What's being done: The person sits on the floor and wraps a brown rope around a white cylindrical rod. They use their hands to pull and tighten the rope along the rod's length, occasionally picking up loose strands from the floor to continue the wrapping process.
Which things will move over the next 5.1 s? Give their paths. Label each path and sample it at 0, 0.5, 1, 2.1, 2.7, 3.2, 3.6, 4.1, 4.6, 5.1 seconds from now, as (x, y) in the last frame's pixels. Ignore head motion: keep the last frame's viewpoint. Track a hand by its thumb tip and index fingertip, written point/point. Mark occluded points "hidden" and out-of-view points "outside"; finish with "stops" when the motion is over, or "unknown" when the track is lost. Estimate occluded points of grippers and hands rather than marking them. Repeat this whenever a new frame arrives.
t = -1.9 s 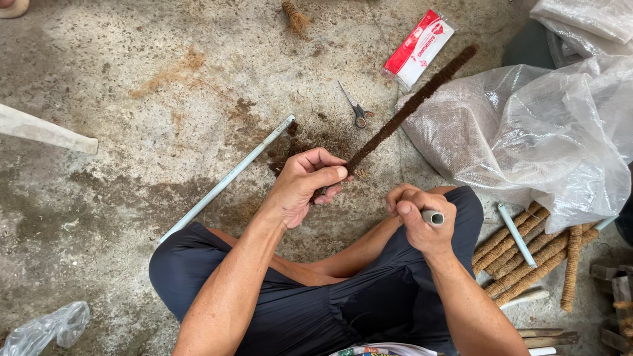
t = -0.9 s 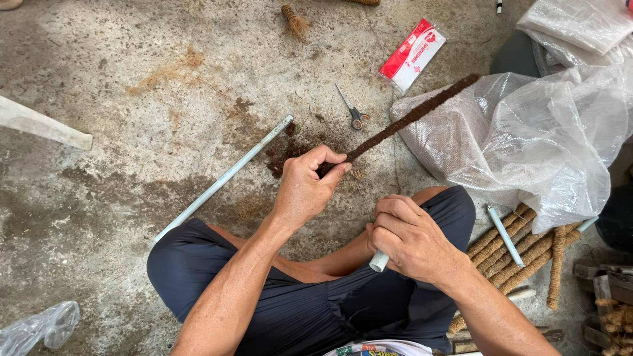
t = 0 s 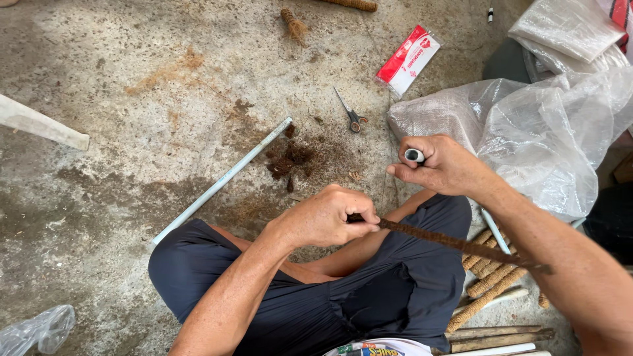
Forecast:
dark brown fiber-wrapped rod: (425, 234) (400, 136) (373, 210) (449, 204) (446, 218) (408, 146) (419, 128) (403, 120) (398, 124) (397, 124)
short pale gray pipe spool: (414, 156) (385, 211) (391, 223) (377, 227) (405, 190) (388, 179) (400, 165) (392, 159) stops
left hand: (371, 229)/(371, 227) (344, 171)/(339, 168) (358, 215)/(357, 215) (359, 209)/(359, 210) (370, 214)/(369, 214) (358, 177)/(356, 169) (359, 172)/(360, 160) (366, 180)/(365, 169) (361, 184)/(359, 176) (355, 173)/(360, 172)
right hand: (392, 173)/(420, 167) (364, 212)/(376, 222) (388, 221)/(395, 212) (378, 215)/(387, 212) (386, 203)/(396, 206) (366, 166)/(361, 163) (372, 166)/(365, 159) (373, 169)/(363, 163) stops

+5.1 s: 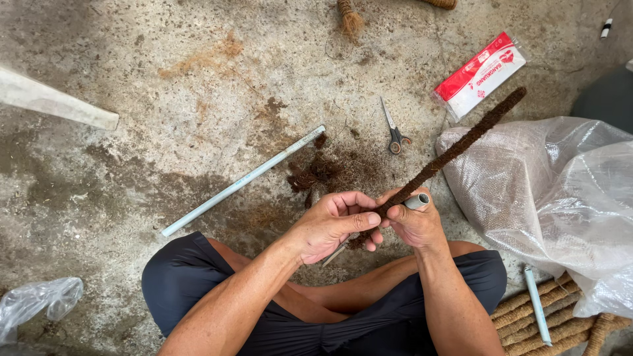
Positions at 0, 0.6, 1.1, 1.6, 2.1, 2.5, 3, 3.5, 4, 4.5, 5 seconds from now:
dark brown fiber-wrapped rod: (435, 165) (411, 145) (401, 148) (398, 154) (416, 155) (422, 162) (424, 165) (422, 164) (422, 162) (426, 161) (427, 160)
short pale gray pipe spool: (417, 202) (402, 191) (390, 203) (375, 211) (398, 200) (405, 197) (407, 196) (406, 195) (407, 195) (409, 193) (411, 191)
left hand: (373, 216)/(379, 214) (364, 195)/(369, 192) (356, 190)/(357, 185) (351, 190)/(349, 183) (359, 195)/(362, 192) (363, 198)/(356, 192) (367, 199)/(364, 190) (367, 200)/(365, 185) (365, 197)/(368, 184) (355, 189)/(365, 173) (357, 195)/(366, 180)
right hand: (393, 211)/(384, 201) (385, 195)/(391, 197) (365, 201)/(375, 209) (353, 205)/(366, 213) (371, 198)/(368, 173) (377, 191)/(370, 180) (381, 191)/(373, 178) (380, 188)/(373, 177) (379, 188)/(372, 179) (381, 185)/(374, 175) (383, 183)/(376, 175)

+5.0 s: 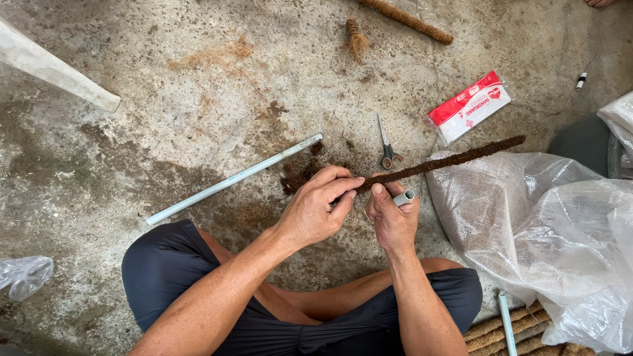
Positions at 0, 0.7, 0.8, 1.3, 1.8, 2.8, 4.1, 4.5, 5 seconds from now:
dark brown fiber-wrapped rod: (421, 169) (421, 166) (421, 165) (420, 166) (421, 166) (408, 155) (395, 142) (397, 142) (401, 146)
short pale gray pipe spool: (404, 198) (403, 197) (403, 197) (401, 197) (398, 199) (387, 202) (390, 214) (390, 208) (386, 214)
left hand: (352, 196)/(362, 182) (346, 199)/(362, 184) (345, 201)/(362, 184) (356, 201)/(360, 184) (357, 198)/(359, 183) (352, 194)/(354, 189) (350, 185)/(349, 185) (350, 186)/(351, 178) (347, 192)/(354, 189)
right hand: (378, 188)/(371, 180) (378, 189)/(371, 183) (377, 187)/(371, 185) (376, 188)/(384, 207) (372, 191)/(378, 206) (348, 210)/(363, 171) (362, 200)/(377, 216) (359, 197)/(363, 191) (357, 199)/(361, 191)

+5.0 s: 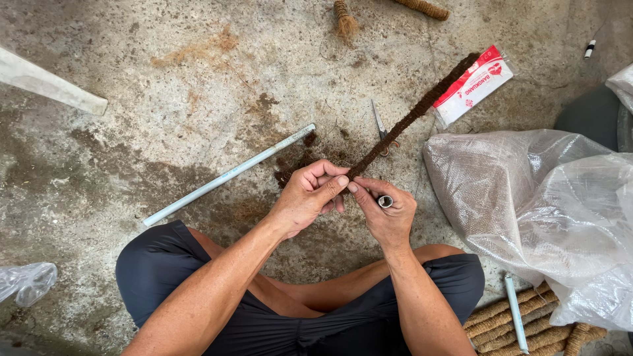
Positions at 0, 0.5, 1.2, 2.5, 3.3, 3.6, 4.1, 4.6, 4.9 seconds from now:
dark brown fiber-wrapped rod: (398, 130) (390, 120) (385, 119) (389, 133) (395, 137) (390, 128) (388, 138) (391, 139) (392, 141)
right hand: (354, 188)/(357, 179) (354, 187)/(354, 175) (363, 186)/(376, 202) (357, 190)/(358, 180) stops

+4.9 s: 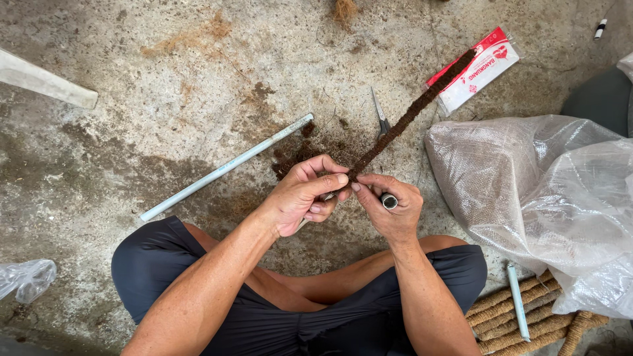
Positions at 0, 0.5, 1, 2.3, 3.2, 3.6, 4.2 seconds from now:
dark brown fiber-wrapped rod: (393, 133) (396, 137) (396, 130) (386, 159) outside (437, 223) (404, 242)
short pale gray pipe spool: (389, 202) (390, 198) (386, 196) (359, 252) (431, 308) (396, 311) outside
left hand: (341, 175)/(343, 176) (346, 181)/(351, 178) (345, 175)/(347, 175) (342, 191)/(342, 194) outside (365, 257)/(365, 254) (350, 252)/(339, 257)
right hand: (356, 185)/(360, 175) (356, 184)/(361, 178) (355, 183)/(358, 174) (342, 231)/(358, 247) (393, 325)/(422, 327) (364, 296)/(386, 314) (370, 347)/outside

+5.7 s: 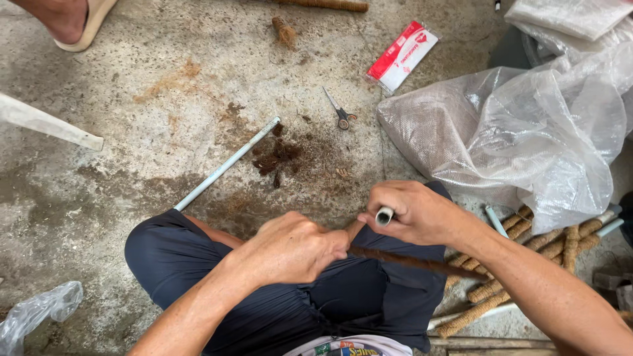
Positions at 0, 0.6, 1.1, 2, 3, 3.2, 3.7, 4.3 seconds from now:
dark brown fiber-wrapped rod: (386, 256) (372, 136) (366, 138) (356, 141) (388, 161) (375, 143) (367, 185) (404, 184)
short pale gray pipe spool: (384, 217) (357, 216) (360, 210) (332, 237) (374, 195) (365, 205) (330, 224) (369, 188)
left hand: (339, 256)/(338, 252) (328, 176)/(326, 171) (324, 213)/(329, 213) (312, 178)/(311, 173) (326, 196)/(325, 178) (324, 181)/(320, 172) (328, 195)/(325, 191) (329, 208)/(330, 201)
right hand: (362, 226)/(381, 216) (333, 215)/(347, 221) (355, 216)/(362, 205) (322, 231)/(338, 229) (351, 199)/(362, 209) (341, 204)/(352, 215) (331, 218)/(336, 212) (347, 202)/(357, 209)

